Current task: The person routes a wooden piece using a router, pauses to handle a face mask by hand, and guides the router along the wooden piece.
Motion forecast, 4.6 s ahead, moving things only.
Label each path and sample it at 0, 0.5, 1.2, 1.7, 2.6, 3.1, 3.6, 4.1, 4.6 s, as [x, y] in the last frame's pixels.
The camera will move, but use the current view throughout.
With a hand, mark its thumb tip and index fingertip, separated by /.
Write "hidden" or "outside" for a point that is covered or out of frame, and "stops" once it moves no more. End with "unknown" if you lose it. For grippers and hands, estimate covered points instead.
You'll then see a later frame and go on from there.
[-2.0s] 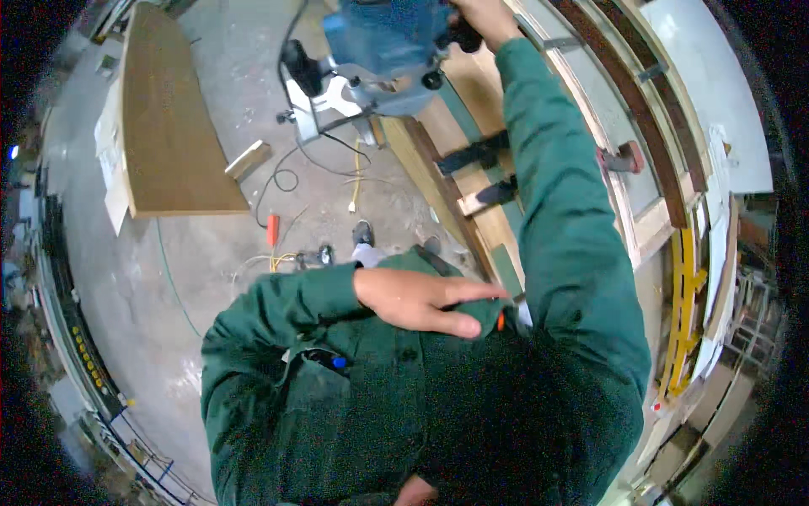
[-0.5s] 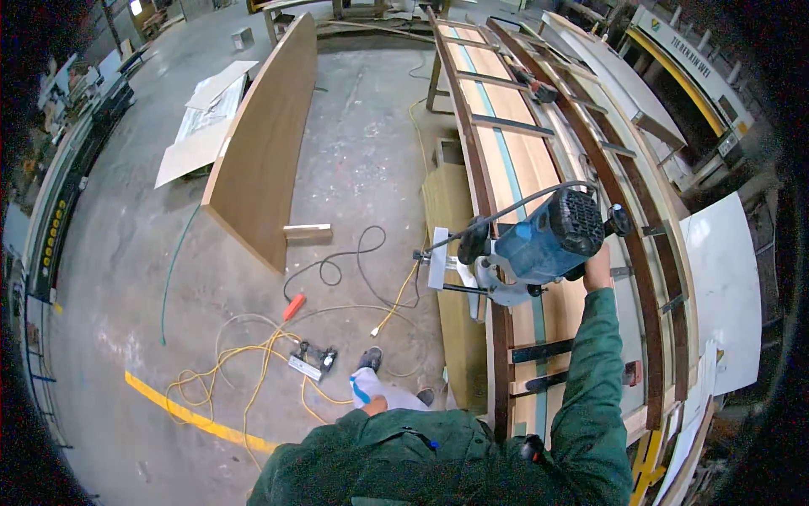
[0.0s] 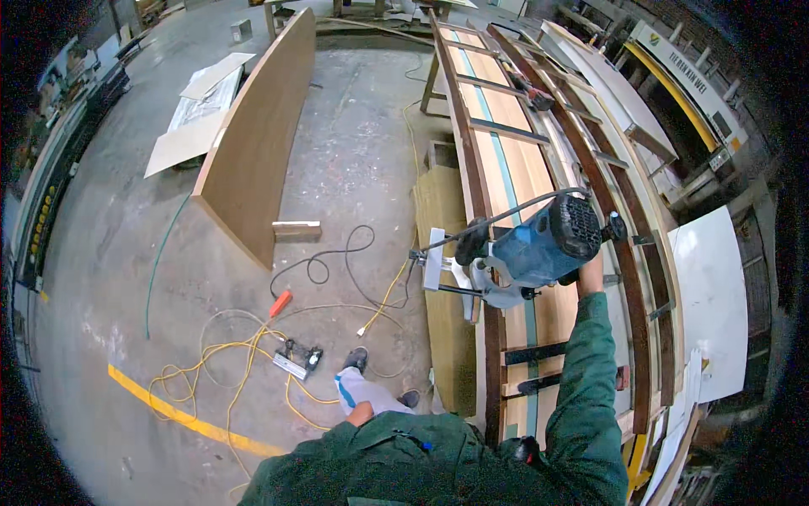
blue plunge router: [528, 256] [531, 254] [527, 253] [507, 238] [512, 270] [517, 265] [530, 252] stops
blue cloth face mask: hidden hidden hidden hidden hidden hidden hidden [470, 388] [567, 344]
left hand: [371, 411]/[369, 408] [385, 406]/[379, 403] [390, 413]/[388, 401] [384, 315]/[383, 287] [478, 232]/[472, 227] [481, 241]/[476, 237] [479, 244]/[469, 237] [482, 248]/[471, 236] [477, 255]/[463, 216]
right hand: [577, 236]/[570, 235] [578, 239]/[571, 235] [573, 240]/[568, 233] [574, 232]/[577, 225] [394, 407]/[402, 407] [394, 441]/[380, 410] [368, 425]/[373, 420] [496, 372]/[487, 365] [596, 324]/[591, 324]

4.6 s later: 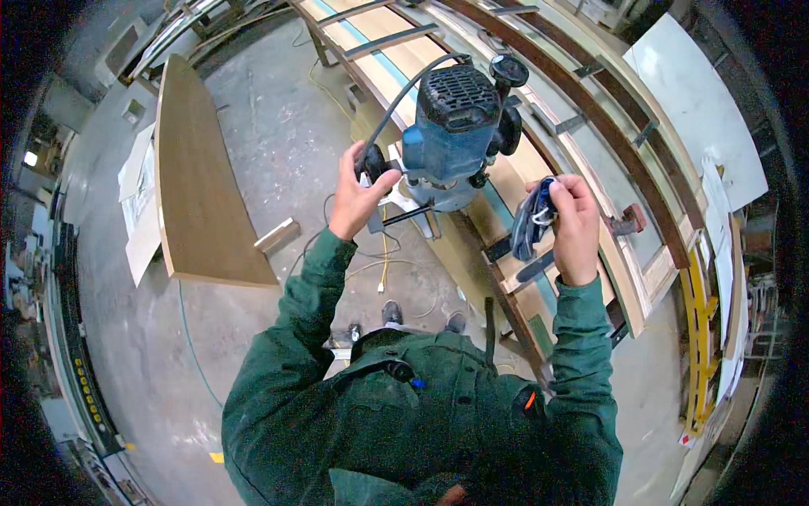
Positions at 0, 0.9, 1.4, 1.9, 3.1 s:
blue cloth face mask: [533, 219] [536, 162] [565, 87] [559, 60] [538, 60]
left hand: [399, 176]/[371, 147] [337, 142]/[352, 131] [411, 36]/[438, 43] [535, 57]/[542, 53] [524, 25]/[516, 21]
right hand: [555, 183]/[551, 186] [577, 125]/[574, 129] [611, 69]/[605, 70] [597, 49]/[590, 50] [577, 104]/[582, 99]

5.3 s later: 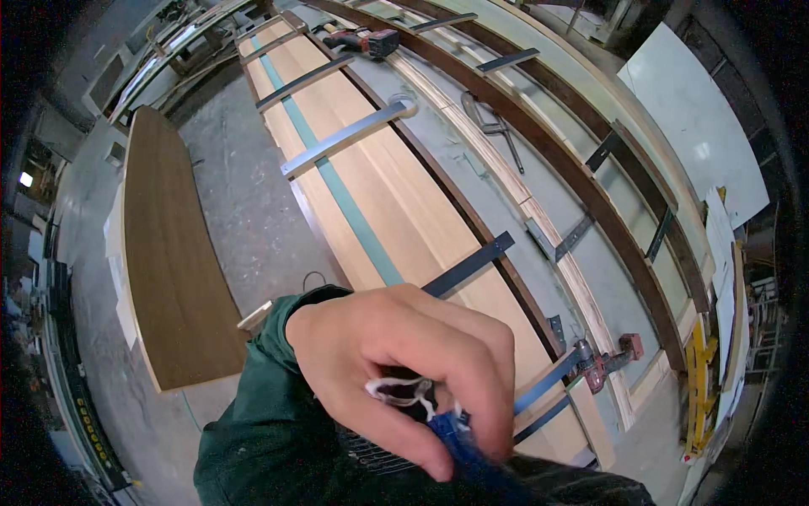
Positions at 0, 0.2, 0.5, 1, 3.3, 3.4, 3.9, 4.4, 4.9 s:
blue plunge router: [377, 453] [377, 453] [377, 453] [377, 453] [387, 367] [389, 372] [406, 379] [399, 352] [397, 382]
blue cloth face mask: [506, 481] [501, 503] [514, 498] outside hidden hidden hidden hidden hidden
left hand: [453, 467]/[480, 444] [424, 490]/[454, 460] [427, 494]/[475, 471] [440, 484]/[451, 490] unknown

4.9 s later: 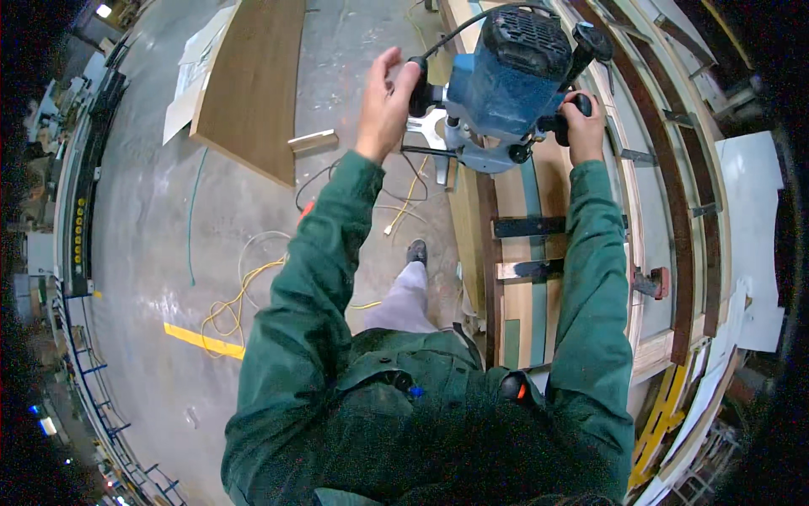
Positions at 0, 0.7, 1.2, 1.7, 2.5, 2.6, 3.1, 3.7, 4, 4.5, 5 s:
blue plunge router: [506, 96] [522, 124] [525, 141] [525, 141] [525, 120] [521, 119] [521, 99] [516, 91] [515, 90] [520, 91] [527, 92]
left hand: [410, 66]/[404, 54] [438, 75]/[443, 101] [443, 91]/[446, 119] [442, 94]/[445, 121] [443, 75]/[446, 101] [441, 72]/[445, 98] [439, 60]/[447, 81] [436, 49]/[442, 74] [434, 51]/[441, 75] [437, 60]/[447, 82] [443, 62]/[452, 85]
right hand: [563, 102]/[566, 101] [578, 129]/[579, 128] [581, 143]/[582, 143] [583, 142]/[583, 142] [581, 126]/[582, 125] [578, 123]/[579, 123] [576, 110]/[576, 109] [570, 100]/[572, 100] [569, 97]/[570, 98] [569, 92]/[569, 94] [573, 90]/[574, 92]

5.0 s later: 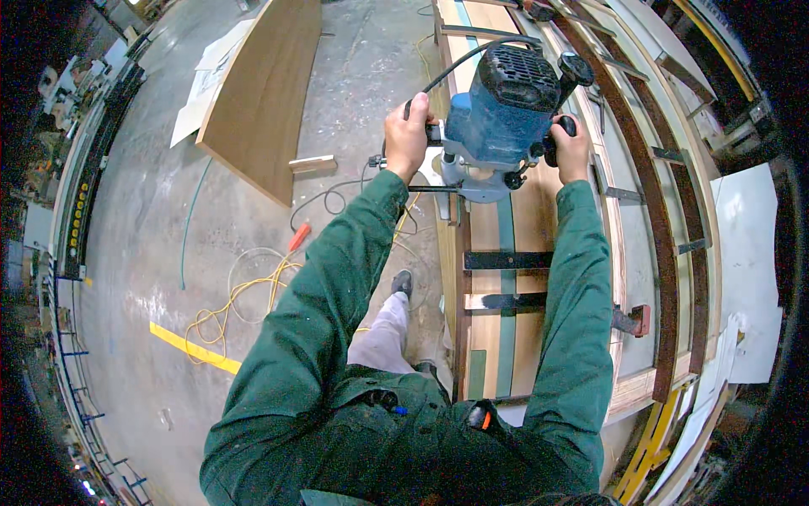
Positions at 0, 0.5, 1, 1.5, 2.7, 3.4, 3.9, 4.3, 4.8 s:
blue plunge router: [502, 125] [500, 124] [507, 140] [511, 158] [507, 165] [501, 161] [500, 148] [495, 137] [494, 127]
left hand: [421, 96]/[430, 119] [422, 93]/[430, 117] [426, 110]/[434, 134] [430, 128]/[438, 152] [426, 127]/[433, 151] [420, 122]/[426, 145] [419, 110]/[425, 133] [417, 99]/[424, 123] [416, 90]/[426, 114]
right hand: [552, 123]/[553, 125] [556, 110]/[550, 125] [564, 128]/[556, 132] [573, 144]/[562, 150] [571, 159]/[561, 160] [568, 158]/[557, 167] [562, 144]/[553, 149] [557, 132]/[550, 139] [556, 121]/[547, 135]

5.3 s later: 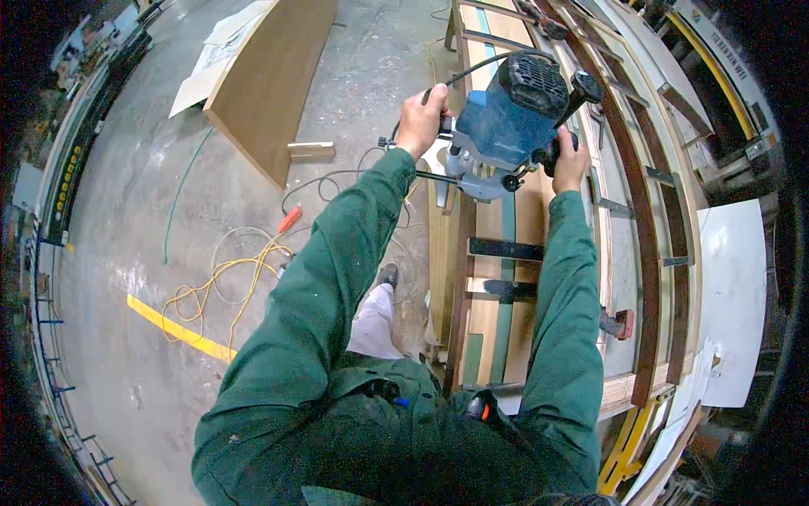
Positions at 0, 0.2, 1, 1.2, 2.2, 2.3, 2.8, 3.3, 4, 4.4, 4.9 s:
blue plunge router: [508, 125] [509, 132] [516, 159] [512, 157] [516, 125] [517, 121] [516, 140] [518, 158] [521, 139] [515, 125] [515, 121]
left hand: [442, 85]/[445, 108] [444, 91]/[447, 114] [447, 116]/[447, 140] [446, 111]/[447, 136] [452, 86]/[454, 109] [451, 84]/[453, 109] [450, 101]/[451, 123] [450, 121]/[450, 142] [455, 100]/[454, 124] [452, 89]/[453, 112] [452, 85]/[452, 108]
right hand: [562, 126]/[554, 136] [564, 132]/[556, 143] [570, 159]/[562, 162] [570, 159]/[561, 161] [568, 125]/[558, 133] [567, 125]/[556, 132] [571, 139]/[557, 147] [572, 155]/[562, 156] [572, 139]/[562, 146] [569, 126]/[557, 129] [570, 124]/[559, 127]

